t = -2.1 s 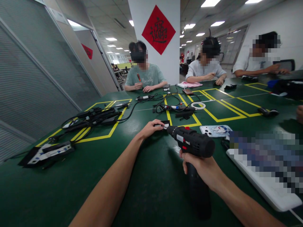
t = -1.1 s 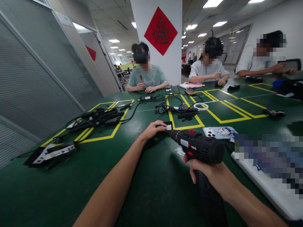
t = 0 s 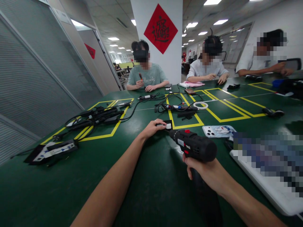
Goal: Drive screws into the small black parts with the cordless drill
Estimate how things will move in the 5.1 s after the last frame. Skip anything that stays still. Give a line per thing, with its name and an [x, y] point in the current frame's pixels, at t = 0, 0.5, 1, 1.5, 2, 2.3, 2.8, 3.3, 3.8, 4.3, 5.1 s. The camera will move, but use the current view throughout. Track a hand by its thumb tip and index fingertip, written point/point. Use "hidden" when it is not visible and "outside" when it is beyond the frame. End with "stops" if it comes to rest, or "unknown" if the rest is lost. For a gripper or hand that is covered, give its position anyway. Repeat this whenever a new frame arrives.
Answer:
right hand: [185, 159]/[183, 164] [185, 160]/[182, 165] [184, 160]/[181, 159] [185, 159]/[180, 156] [184, 159]/[183, 162] [183, 160]/[184, 161] [184, 160]/[184, 162] [185, 160]/[183, 159] [184, 160]/[183, 161] stops

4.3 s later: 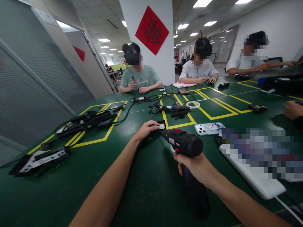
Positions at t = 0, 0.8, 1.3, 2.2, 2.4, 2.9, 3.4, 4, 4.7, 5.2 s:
black and red cordless drill: [185, 149] [186, 150] [185, 150] [185, 150] [185, 150] [185, 150] [185, 150] [186, 149] [169, 160] [162, 163]
left hand: [159, 128]/[161, 126] [159, 128]/[161, 126] [159, 128]/[161, 126] [159, 128]/[161, 126] [159, 128]/[160, 126] [159, 128]/[161, 126] [159, 128]/[160, 126] [159, 129]/[161, 126] [158, 129]/[157, 120] [159, 132]/[160, 125]
right hand: [176, 157]/[175, 159] [176, 157]/[175, 161] [176, 157]/[174, 161] [176, 157]/[174, 161] [175, 157]/[174, 160] [176, 158]/[176, 160] [177, 158]/[175, 160] [176, 157]/[175, 158] [177, 168]/[179, 137] [163, 177]/[169, 143]

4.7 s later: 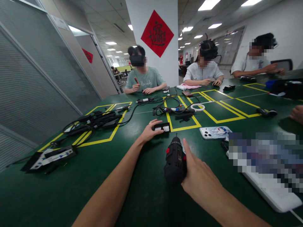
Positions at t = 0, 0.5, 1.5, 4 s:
black and red cordless drill: [176, 164] [168, 167] [178, 169] [178, 169]
small black part with white label: [162, 127] [164, 129] [166, 128] [43, 199]
right hand: [183, 172]/[185, 139] [168, 180]/[174, 145] [176, 120]/[172, 124] [171, 126]/[172, 125]

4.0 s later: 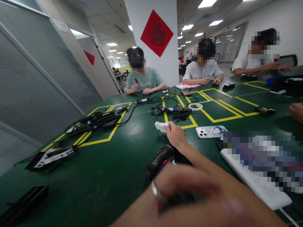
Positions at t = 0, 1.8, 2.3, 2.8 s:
small white plastic piece: [162, 127] hidden hidden [34, 188]
right hand: [166, 126]/[167, 125] [161, 130]/[160, 132] [166, 130]/[160, 128] [163, 138]/[157, 124]

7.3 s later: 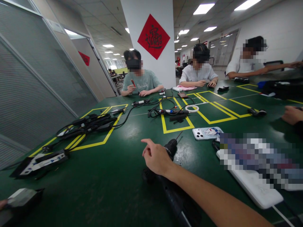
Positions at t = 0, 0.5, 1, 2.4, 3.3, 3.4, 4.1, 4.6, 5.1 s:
black and red cordless drill: [166, 182] [166, 182] [163, 167] [198, 166] [201, 165] [202, 165] [115, 150] [115, 148] [121, 150]
small black part with white label: [27, 206] [71, 175] [90, 162] [160, 133] [160, 133] [159, 133] [154, 134] [158, 133] [160, 131]
right hand: [147, 151]/[141, 141] [147, 152]/[141, 142] [147, 166]/[150, 147] [184, 169]/[179, 170] [183, 169]/[181, 167] [184, 169]/[181, 164] [157, 134]/[152, 121] [159, 133]/[160, 125] [160, 132]/[160, 125]

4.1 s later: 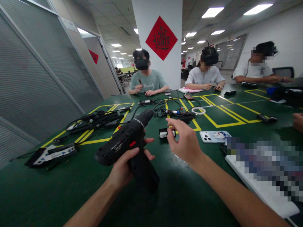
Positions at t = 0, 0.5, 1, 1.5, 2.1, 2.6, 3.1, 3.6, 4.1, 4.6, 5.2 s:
black and red cordless drill: [130, 146] [129, 144] [133, 147] [138, 156] stops
left hand: [139, 148]/[145, 135] [142, 151]/[145, 138] [146, 154]/[151, 147] [150, 165]/[156, 159] [150, 164]/[156, 161] [151, 163]/[156, 162] [151, 162]/[154, 160] [151, 164]/[155, 160] [151, 164]/[156, 156] [151, 164]/[154, 160] [151, 163]/[154, 160]

